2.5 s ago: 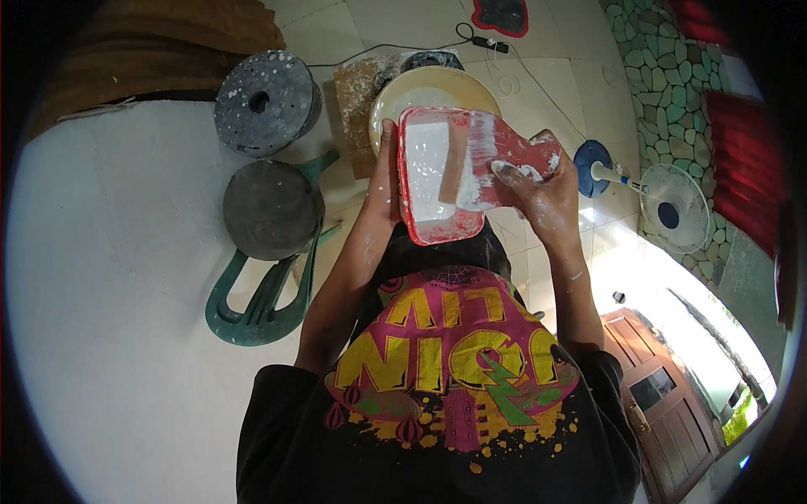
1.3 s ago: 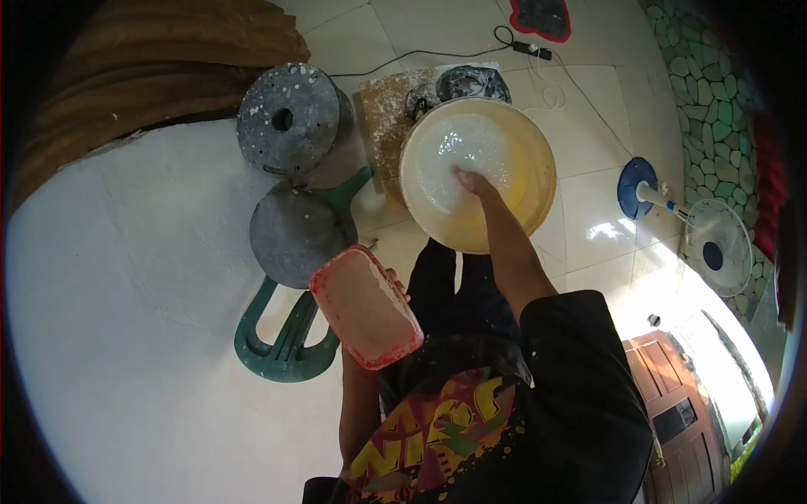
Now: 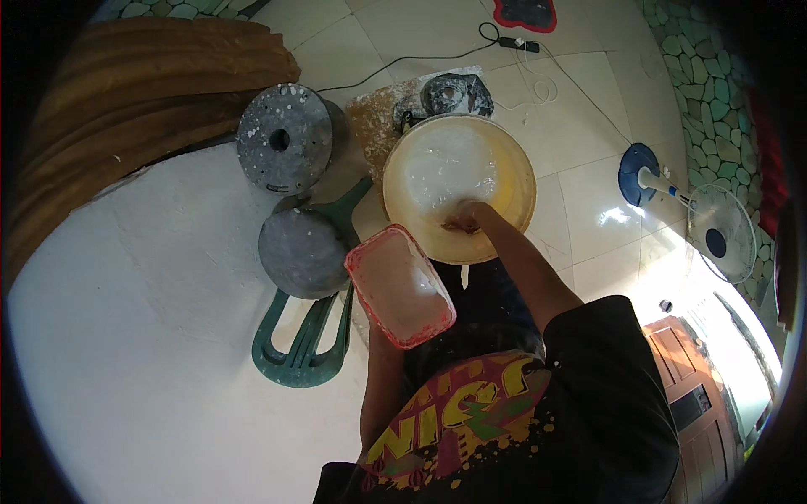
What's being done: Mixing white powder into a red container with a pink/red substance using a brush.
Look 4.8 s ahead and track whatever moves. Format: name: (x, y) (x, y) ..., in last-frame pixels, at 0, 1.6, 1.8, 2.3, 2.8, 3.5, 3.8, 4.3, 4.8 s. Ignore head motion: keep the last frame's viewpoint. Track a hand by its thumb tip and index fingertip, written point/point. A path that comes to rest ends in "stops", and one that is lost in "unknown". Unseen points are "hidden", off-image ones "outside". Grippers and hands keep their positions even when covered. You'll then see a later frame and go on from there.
red rectangular plastic container: (400, 287) (396, 278) (391, 278) (391, 281) (397, 278) (432, 256) (429, 256) (437, 245) (444, 243)
red plastic scraper: (456, 223) (474, 225) (472, 226) (463, 216) (455, 197) (467, 196) (464, 193) (470, 182) (472, 176)
left hand: (370, 273)/(402, 250) (369, 268)/(401, 239) (361, 280)/(397, 243) (362, 276)/(398, 247) (364, 262)/(397, 237) (397, 235)/(429, 213) (406, 225)/(432, 209) (425, 209)/(451, 201) (416, 211)/(441, 197)
right hand: (444, 231)/(453, 232) (476, 219)/(480, 212) (464, 206)/(471, 202) (455, 191)/(464, 190) (452, 180)/(463, 182) (496, 146)/(493, 146) (481, 108)/(476, 106) (460, 121)/(457, 116) (473, 106)/(470, 105)

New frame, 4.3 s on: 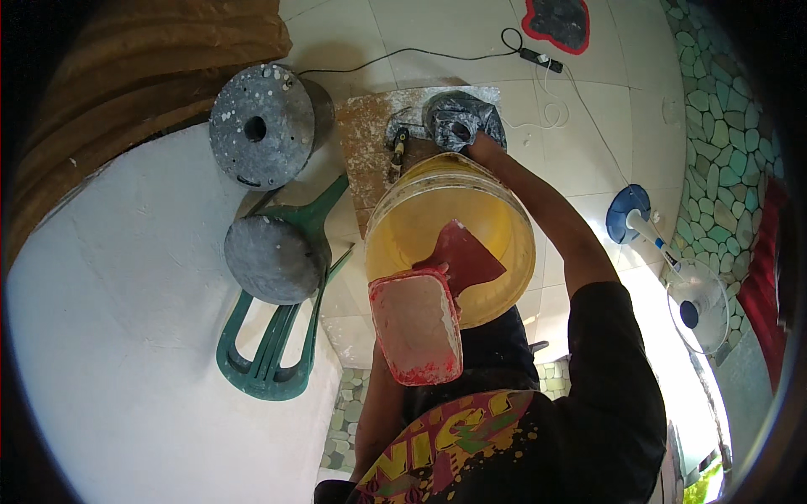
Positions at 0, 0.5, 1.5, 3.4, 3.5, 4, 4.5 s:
red rectangular plastic container: (416, 326) (424, 316) (416, 354) (343, 387) (341, 385) (347, 376) (352, 375)
red plastic scraper: (464, 260) (467, 248) (412, 294) (371, 336) (367, 330) (373, 317) (386, 321)
left hand: (409, 285)/(439, 275) (399, 277)/(428, 263) (342, 321)/(401, 306) (322, 371)/(360, 357) (321, 367)/(357, 353) (326, 360)/(360, 344) (336, 354)/(372, 339)
right hand: (461, 144)/(458, 136) (481, 138)/(478, 134) (404, 441)/(379, 434) (457, 204)/(458, 204) (446, 211)/(449, 209) (454, 212)/(455, 209) (456, 206)/(458, 202)

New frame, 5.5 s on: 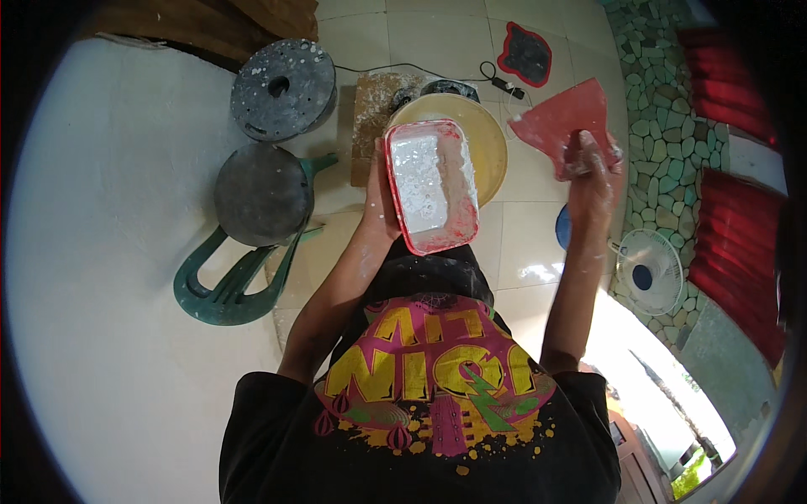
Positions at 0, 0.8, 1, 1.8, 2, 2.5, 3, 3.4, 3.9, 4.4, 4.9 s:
red rectangular plastic container: (431, 186) (492, 188) (493, 188) (451, 187) (443, 184) (440, 182) (437, 180) (441, 178) (443, 168) (441, 167) (456, 167)
red plastic scraper: (565, 127) (548, 156) (548, 171) (467, 169) (452, 183) (425, 183) (421, 179) (458, 164) (428, 168) (451, 155) (448, 159)
left hand: (369, 141)/(424, 132) (439, 139)/(480, 146) (441, 139)/(482, 147) (390, 155)/(439, 138) (382, 155)/(433, 143) (374, 154)/(427, 140) (376, 151)/(429, 140) (377, 147)/(432, 131) (377, 140)/(433, 129) (379, 136)/(433, 117) (391, 131)/(446, 121)
right hand: (585, 137)/(588, 122) (534, 133)/(526, 113) (535, 152)/(530, 131) (466, 190)/(474, 170) (453, 205)/(463, 181) (443, 205)/(448, 185) (435, 196)/(442, 179) (451, 181)/(456, 160) (438, 182)/(447, 169) (452, 178)/(454, 152) (462, 168)/(471, 160)

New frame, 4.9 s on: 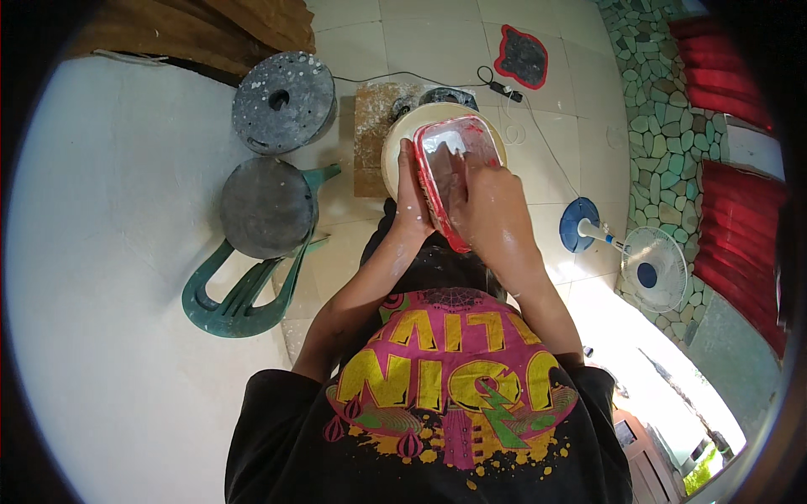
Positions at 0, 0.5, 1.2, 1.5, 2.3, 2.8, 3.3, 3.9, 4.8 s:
red rectangular plastic container: (456, 176) (456, 183) (462, 194) (463, 197) (463, 194) (464, 195) (461, 191) (401, 215) (451, 227)
red plastic scraper: (448, 170) (445, 177) (456, 184) (456, 192) (457, 185) (466, 191) (458, 184) (409, 222) (443, 232)
left hand: (391, 144)/(445, 131) (401, 146)/(452, 136) (403, 154)/(459, 148) (407, 158)/(461, 153) (404, 155)/(459, 149) (404, 156)/(460, 149) (404, 150)/(457, 143) (351, 192)/(381, 173) (393, 195)/(438, 181)
right hand: (461, 178)/(471, 170) (463, 190)/(468, 182) (468, 192)/(478, 188) (462, 200)/(472, 197) (472, 197)/(477, 193) (479, 206)/(485, 195) (472, 194)/(479, 189) (425, 242)/(425, 220) (459, 250)/(461, 223)

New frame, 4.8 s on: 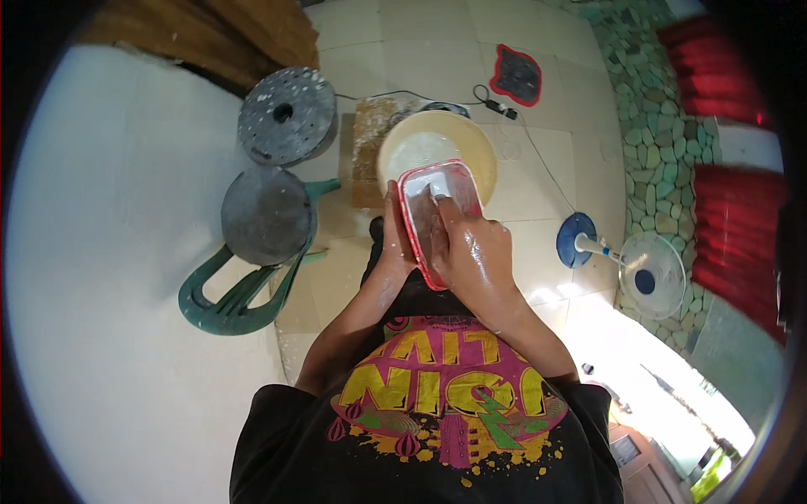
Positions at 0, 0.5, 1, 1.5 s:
red rectangular plastic container: (439, 218) (586, 234) (632, 213) (655, 158)
red plastic scraper: (427, 213) (613, 236) (662, 212) (675, 157)
left hand: (383, 186)/(426, 175) (560, 195)/(590, 195) (619, 172)/(640, 181) (638, 126)/(654, 130)
right hand: (443, 230)/(445, 205) (615, 241)/(614, 237) (661, 218)/(661, 215) (679, 159)/(678, 161)

